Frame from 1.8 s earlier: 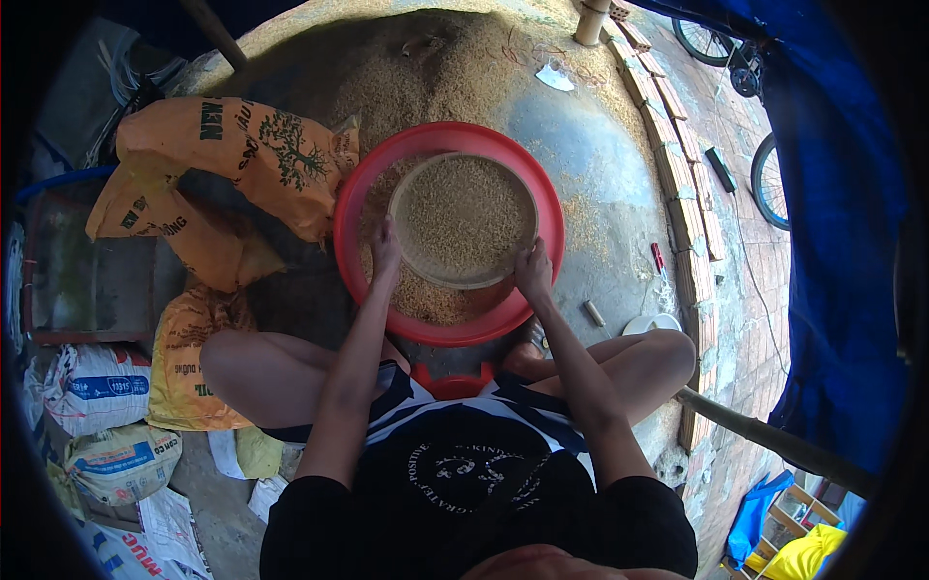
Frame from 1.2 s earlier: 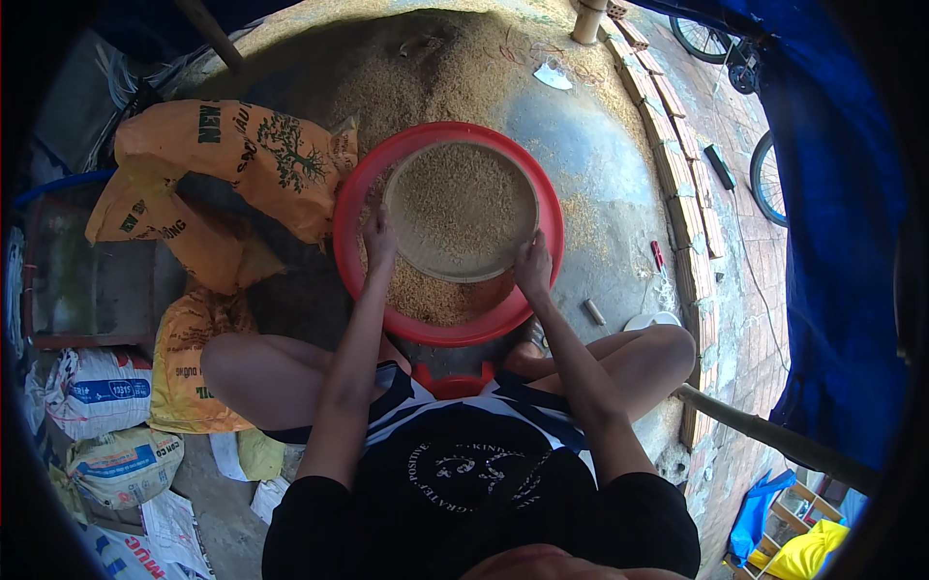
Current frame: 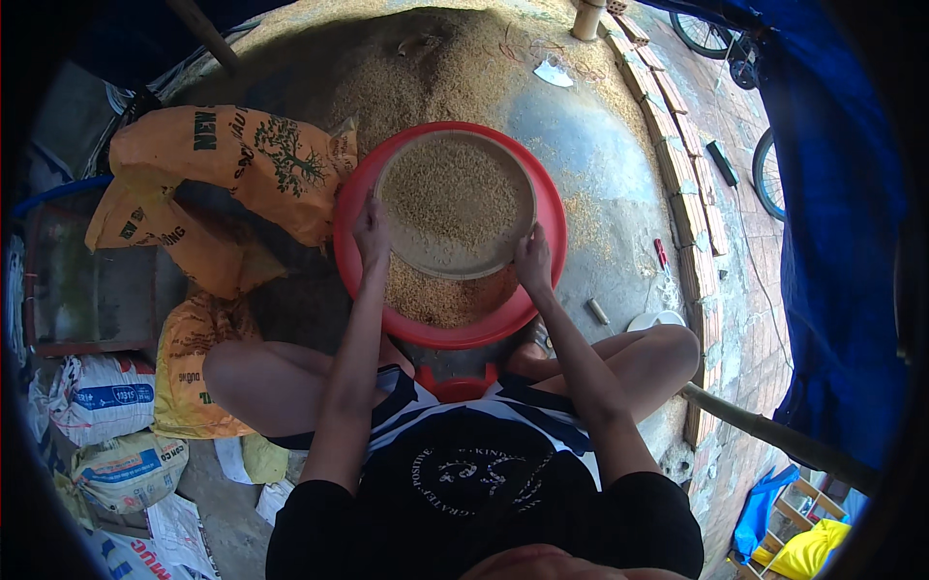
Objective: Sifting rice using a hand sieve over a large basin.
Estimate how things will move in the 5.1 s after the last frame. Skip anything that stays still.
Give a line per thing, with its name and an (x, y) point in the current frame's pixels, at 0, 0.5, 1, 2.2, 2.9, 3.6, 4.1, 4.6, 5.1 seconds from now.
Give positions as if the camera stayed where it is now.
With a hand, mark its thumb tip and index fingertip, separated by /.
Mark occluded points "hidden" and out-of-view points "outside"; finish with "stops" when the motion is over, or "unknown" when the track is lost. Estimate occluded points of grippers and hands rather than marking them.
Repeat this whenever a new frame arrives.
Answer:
round woven hand sieve: (454, 204) (455, 218) (454, 227) (462, 238) (447, 224) (466, 174) (469, 192) (460, 208) (459, 223)
left hand: (372, 202)/(378, 217) (381, 215)/(388, 228) (372, 217)/(373, 224) (388, 243)/(393, 249) (379, 213)/(381, 216) (376, 197)/(380, 185) (386, 203)/(388, 197) (385, 210)/(389, 211) (387, 219)/(387, 220)
right hand: (521, 238)/(532, 223) (522, 241)/(535, 223) (519, 244)/(526, 233) (532, 242)/(538, 228) (519, 249)/(524, 248) (539, 228)/(547, 212) (540, 234)/(547, 222) (535, 238)/(541, 224) (528, 244)/(533, 233)

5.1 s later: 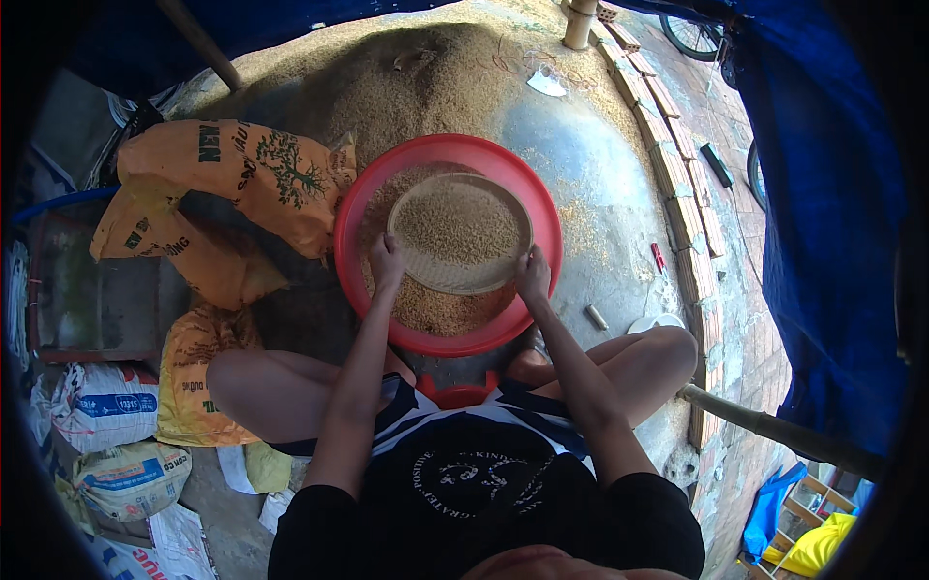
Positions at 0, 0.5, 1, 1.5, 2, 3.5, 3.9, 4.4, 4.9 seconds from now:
round woven hand sieve: (459, 233) (461, 236) (458, 206) (454, 189) (463, 232) (460, 237) (459, 225) (463, 197) (465, 193)
left hand: (389, 231)/(389, 231) (394, 239)/(395, 239) (375, 219)/(380, 211) (364, 220)/(373, 212) (391, 245)/(395, 253) (394, 236)/(394, 242) (387, 222)/(391, 228) (379, 213)/(384, 217) (380, 211)/(384, 217)
right hand: (527, 253)/(531, 242) (526, 255)/(534, 242) (528, 236)/(536, 220) (537, 232)/(541, 217) (533, 252)/(538, 244) (525, 258)/(534, 250) (528, 250)/(536, 239) (534, 243)/(543, 228) (538, 239)/(546, 225)

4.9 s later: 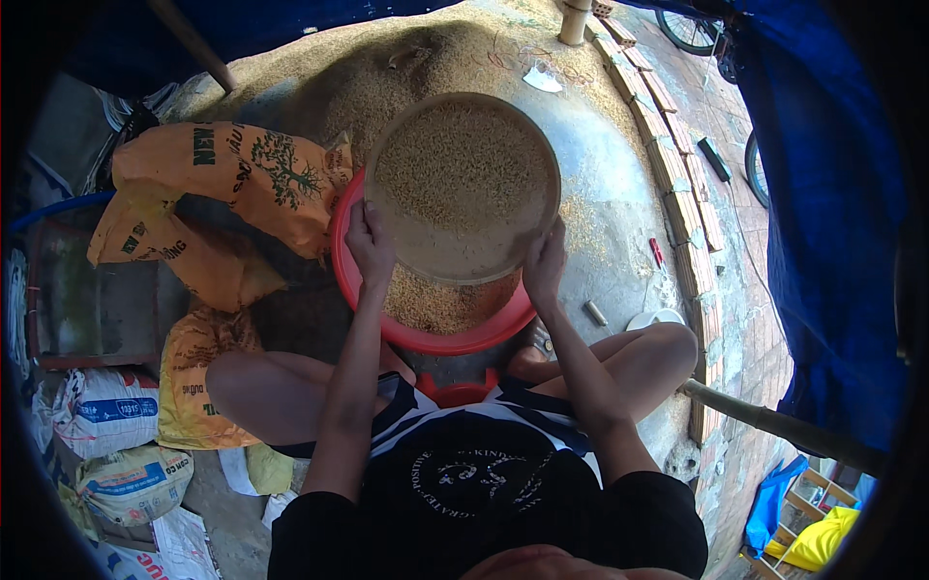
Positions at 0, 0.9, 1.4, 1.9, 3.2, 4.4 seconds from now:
round woven hand sieve: (462, 188) (457, 229) (462, 202) (466, 213) (458, 234) (458, 234)
left hand: (376, 209)/(379, 214) (385, 225)/(386, 230) (384, 213)/(386, 215) (391, 220)/(393, 228) (387, 233)/(384, 232) (389, 236)/(391, 241)
right hand: (537, 234)/(545, 220) (528, 248)/(534, 237) (537, 236)/(545, 222) (536, 244)/(544, 236) (523, 253)/(534, 238) (520, 258)/(531, 243)

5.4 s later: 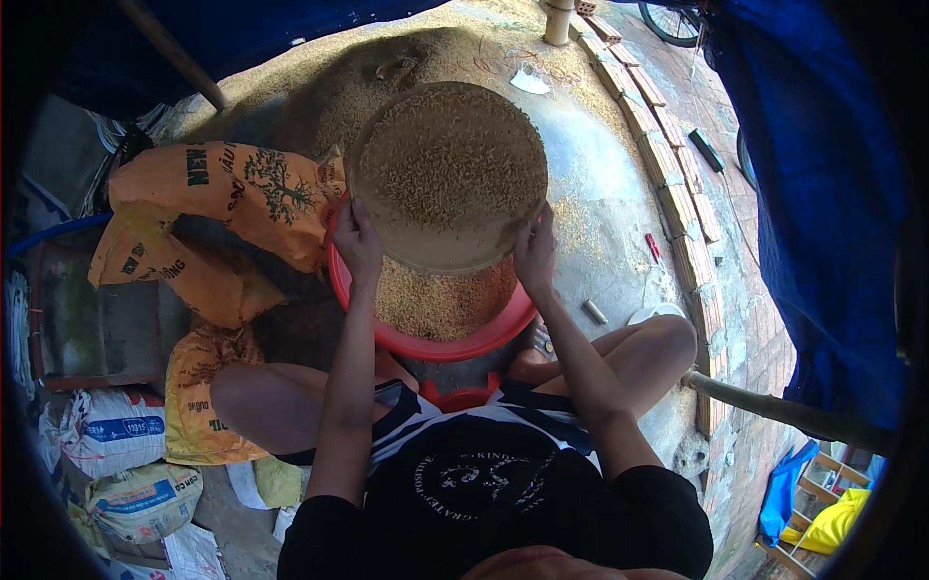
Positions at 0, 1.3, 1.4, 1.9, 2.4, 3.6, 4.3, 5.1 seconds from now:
round woven hand sieve: (447, 178) (450, 247) (452, 257) (453, 221) (450, 221) (469, 154) (541, 155) (544, 165)
large red plastic basin: (438, 254) (438, 254) (438, 254) (438, 254) (438, 254) (438, 254) (464, 223) (491, 206)
orange sack with tree print: (232, 191) (232, 191) (232, 191) (232, 191) (232, 191) (244, 177) stops
left hand: (362, 206)/(368, 211) (381, 243)/(381, 250) (383, 252)/(381, 259) (380, 235)/(382, 243) (377, 238)/(379, 244) (318, 186)/(305, 212) (393, 258)/(397, 264) (149, 124)/(127, 139)
right hand: (529, 228)/(540, 207) (515, 266)/(527, 260) (510, 274)/(522, 271) (512, 262)/(524, 246) (515, 262)/(528, 241) (529, 200)/(524, 199) (577, 210)/(575, 210) (573, 213)/(572, 211)

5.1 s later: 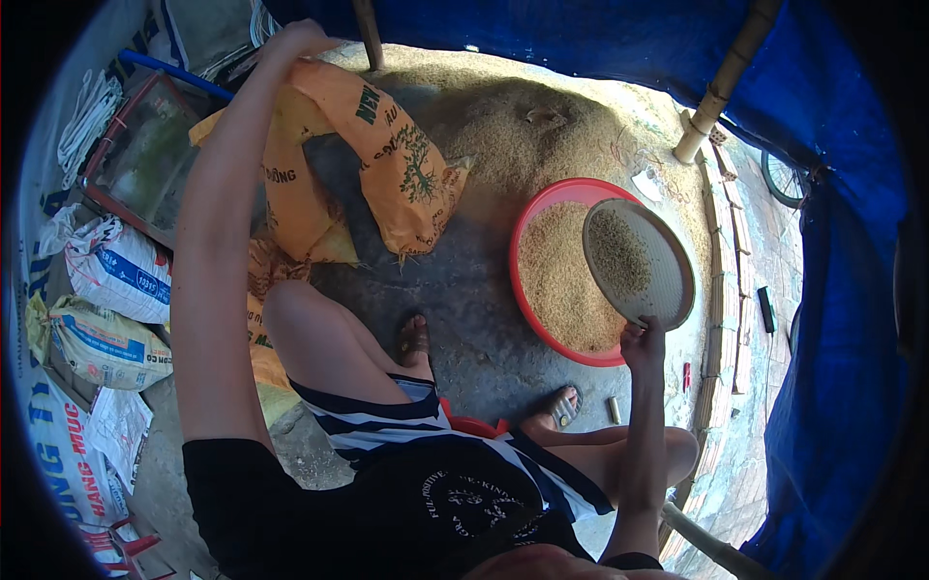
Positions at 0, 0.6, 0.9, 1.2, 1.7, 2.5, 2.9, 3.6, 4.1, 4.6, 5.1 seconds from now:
round woven hand sieve: (639, 265) (668, 217) (614, 111) (501, 72) (493, 73) (486, 37) (401, 52) (638, 110) (639, 272) (618, 278) (606, 319)
orange sack with tree print: (383, 145) (436, 169) (437, 170) (424, 160) (420, 162) (429, 158) (428, 164) (350, 137) (382, 152) stops
left hand: (340, 43)/(310, 41) (513, 133)/(505, 121) (542, 205)/(527, 154) (471, 190)/(459, 136) (366, 142)/(371, 148) (362, 97)/(367, 85) (375, 78)/(374, 74) (214, 125)/(223, 122) (289, 17)/(253, 3) (524, 286)/(501, 261) (522, 287)/(505, 271)
right hand: (644, 315)/(642, 313) (687, 285)/(686, 285) (677, 190)/(679, 195) (571, 129)/(576, 133) (550, 124)/(555, 127) (543, 65)/(542, 72) (476, 96)/(483, 70) (673, 159)/(662, 167) (659, 301)/(665, 293) (640, 296)/(644, 285) (629, 334)/(625, 332)

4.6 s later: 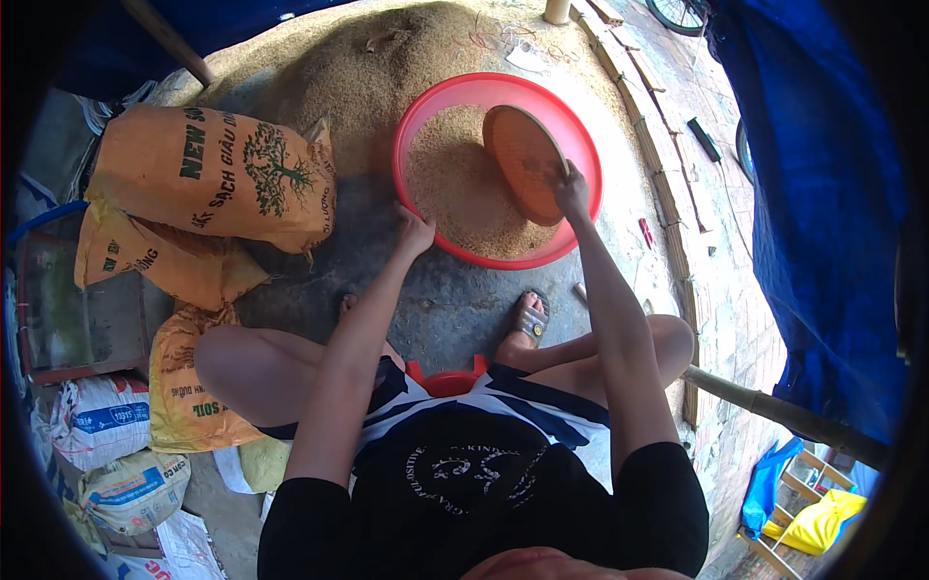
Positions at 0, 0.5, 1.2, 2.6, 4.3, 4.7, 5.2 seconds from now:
round woven hand sieve: (525, 164) (534, 208) (484, 204) (452, 173) (459, 166) (453, 213) (460, 233)
large red plastic basin: (496, 171) (499, 171) (462, 209) stops
left hand: (430, 216)/(397, 202) (429, 217)/(406, 210) (369, 199)/(342, 185) (364, 193)/(373, 191) (366, 183)/(373, 193) (377, 204)/(380, 220) (389, 211)/(388, 227)
right hand: (558, 173)/(557, 160) (564, 214)/(560, 213) (536, 224)/(524, 227) (525, 221)/(530, 216) (528, 217)/(534, 216) (514, 239)/(518, 241) (512, 268)/(513, 269)

